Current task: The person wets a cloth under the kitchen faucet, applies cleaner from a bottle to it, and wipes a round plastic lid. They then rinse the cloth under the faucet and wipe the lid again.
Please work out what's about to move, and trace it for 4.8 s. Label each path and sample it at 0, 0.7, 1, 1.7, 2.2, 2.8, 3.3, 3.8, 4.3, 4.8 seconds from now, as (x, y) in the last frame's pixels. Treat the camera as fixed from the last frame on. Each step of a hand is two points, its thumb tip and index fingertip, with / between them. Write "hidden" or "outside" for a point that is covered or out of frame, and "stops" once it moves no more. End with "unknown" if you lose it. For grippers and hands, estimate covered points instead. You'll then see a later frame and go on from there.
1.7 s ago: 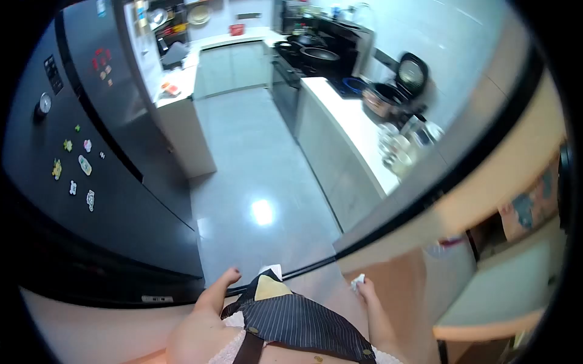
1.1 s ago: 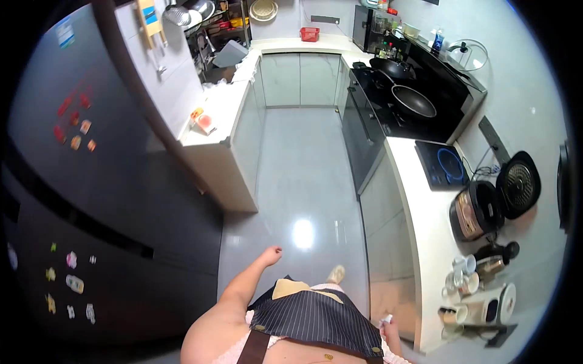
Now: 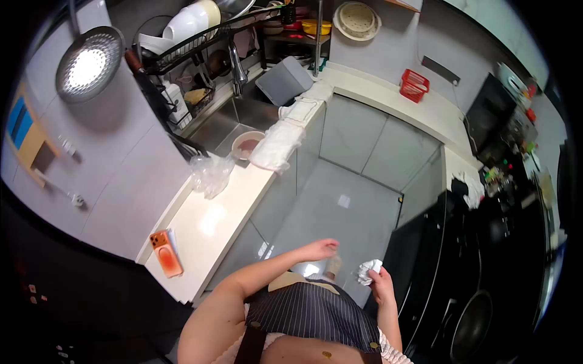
white cloth: (368, 271) (319, 116) (285, 86) (243, 79) (247, 112) stops
cream bowl of raw meat: (248, 146) (250, 134) (248, 139) (226, 144) stops
left hand: (333, 253)/(336, 244) (249, 132)/(251, 132) (249, 136)/(252, 135) (220, 147)/(221, 149) (247, 114)/(248, 116) (249, 123)/(252, 124) (249, 109)/(248, 107) (246, 117)/(244, 119) (248, 110)/(244, 111) (241, 113)/(244, 116)
right hand: (368, 269)/(367, 264) (322, 112)/(319, 112) (287, 84)/(284, 84) (243, 73)/(241, 73) (243, 107)/(241, 109) (246, 118)/(249, 120) (249, 109)/(244, 108) (247, 100)/(244, 103) (241, 98)/(240, 99) (243, 102)/(241, 103)

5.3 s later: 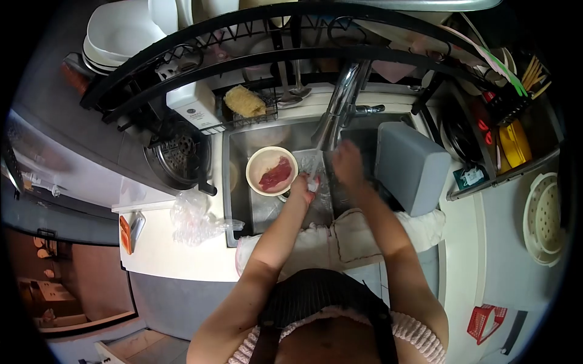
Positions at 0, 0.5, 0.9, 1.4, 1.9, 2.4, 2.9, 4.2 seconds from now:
white cloth: (312, 185) (312, 186) (309, 193) (304, 201) (298, 204) (290, 207) (319, 177) (59, 290)
left hand: (304, 170)/(310, 168) (306, 172)/(308, 173) (319, 175)/(329, 178) (323, 207)/(313, 197) (299, 231)/(296, 224) (209, 302)/(206, 294) (145, 323)/(142, 318) (58, 294)/(58, 292)
right hand: (338, 154)/(338, 146) (365, 117)/(375, 110) (319, 177)/(310, 175) (308, 190)/(301, 193) (316, 178)/(314, 186) (285, 201)/(282, 193) (310, 184)/(313, 172) (57, 285)/(57, 284)

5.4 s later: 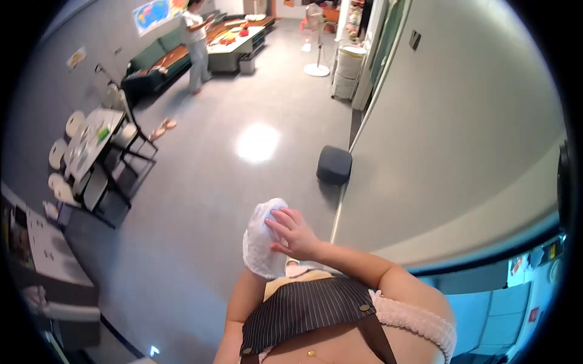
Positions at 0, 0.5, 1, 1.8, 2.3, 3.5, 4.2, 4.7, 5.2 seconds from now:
white cloth: (263, 238) (248, 127) (267, 48) (286, 24) (300, 14) (317, 20) (322, 15) stops
white cleaner bottle with green cap: hidden hidden (342, 53) (342, 53) (342, 53) (330, 31) stops
left hand: (282, 228)/(280, 216) (262, 109)/(260, 104) (276, 47)/(275, 47) (292, 24)/(290, 24) (305, 15)/(304, 15) (321, 21)/(322, 22) (320, 16)/(324, 16) stops
right hand: (272, 246)/(268, 223) (262, 134)/(256, 122) (363, 147)/(364, 151) (323, 45)/(325, 47) (328, 40)/(329, 40) (330, 20)/(334, 19) (318, 12)/(324, 12) (321, 13)/(326, 13) (326, 12)/(329, 11)

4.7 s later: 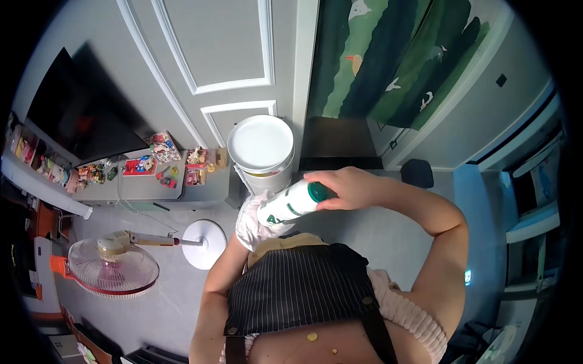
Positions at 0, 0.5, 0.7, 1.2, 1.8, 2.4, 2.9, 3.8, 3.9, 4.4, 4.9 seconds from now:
white cloth: (254, 223) (281, 225) (286, 227) (275, 225) (270, 210) (270, 205) (273, 203) (273, 201) (273, 200) (241, 206) (190, 228)
white cleaner bottle with green cap: (291, 203) (304, 197) (309, 200) (299, 184) (320, 153) (326, 149) (327, 153) (323, 172) (315, 172) (293, 180) (245, 196)
left hand: (293, 222)/(289, 199) (305, 202)/(314, 194) (317, 214)/(320, 199) (301, 204)/(301, 186) (296, 187)/(289, 168) (265, 167)/(280, 162) (286, 173)/(287, 168) (278, 168)/(287, 164) (269, 169)/(282, 167) (237, 182)/(237, 186) (175, 210)/(186, 202)
right hand: (328, 210)/(317, 184) (343, 175)/(331, 163) (336, 160)/(323, 160) (296, 214)/(292, 165) (285, 180)/(274, 167) (287, 180)/(274, 170) (292, 179)/(281, 170) (301, 193)/(283, 160) (299, 192)/(287, 153) (276, 193)/(288, 145) (221, 205)/(224, 176)

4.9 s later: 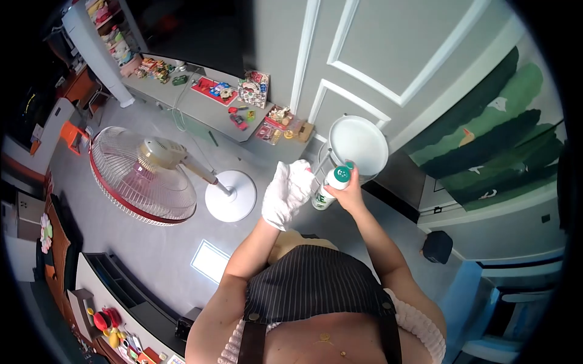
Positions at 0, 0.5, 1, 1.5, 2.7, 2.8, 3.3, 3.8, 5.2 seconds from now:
white cloth: (287, 193) (243, 192) (247, 142) (249, 133) (272, 187) (280, 184) (329, 173) (386, 156) (355, 132)
white cleaner bottle with green cap: (332, 187) (295, 163) (282, 146) (287, 144) stops
left hand: (281, 165)/(301, 165) (245, 174)/(249, 167) (242, 133)/(237, 131) (261, 127)/(262, 117) (279, 166)/(263, 145) (285, 167)/(271, 145) (338, 167)/(320, 138) (354, 151)/(350, 137) (333, 139)/(329, 132)
right hand: (327, 188)/(344, 163) (287, 155)/(290, 140) (276, 137)/(282, 121) (280, 139)/(290, 125) (280, 164)/(260, 145) (291, 160)/(267, 140) (342, 152)/(330, 140) (388, 146)/(379, 140) (340, 137)/(342, 125)

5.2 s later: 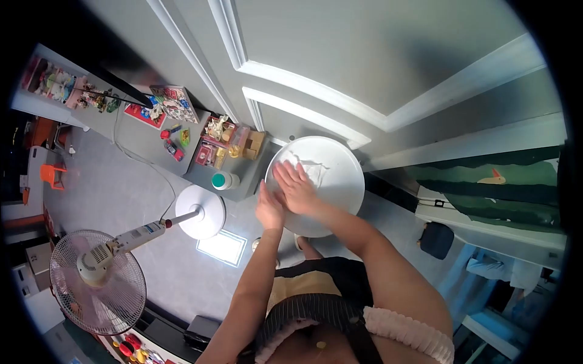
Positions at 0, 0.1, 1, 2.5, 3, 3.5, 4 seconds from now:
white cloth: (307, 173) (309, 164) (330, 192) (333, 183) (307, 189) (312, 199) (329, 208)
right hand: (283, 185)/(284, 164) (295, 182)/(294, 160) (307, 207)/(314, 186) (319, 199)/(337, 180) (300, 215)/(302, 193) (307, 208)/(301, 192) (326, 230)/(316, 228)

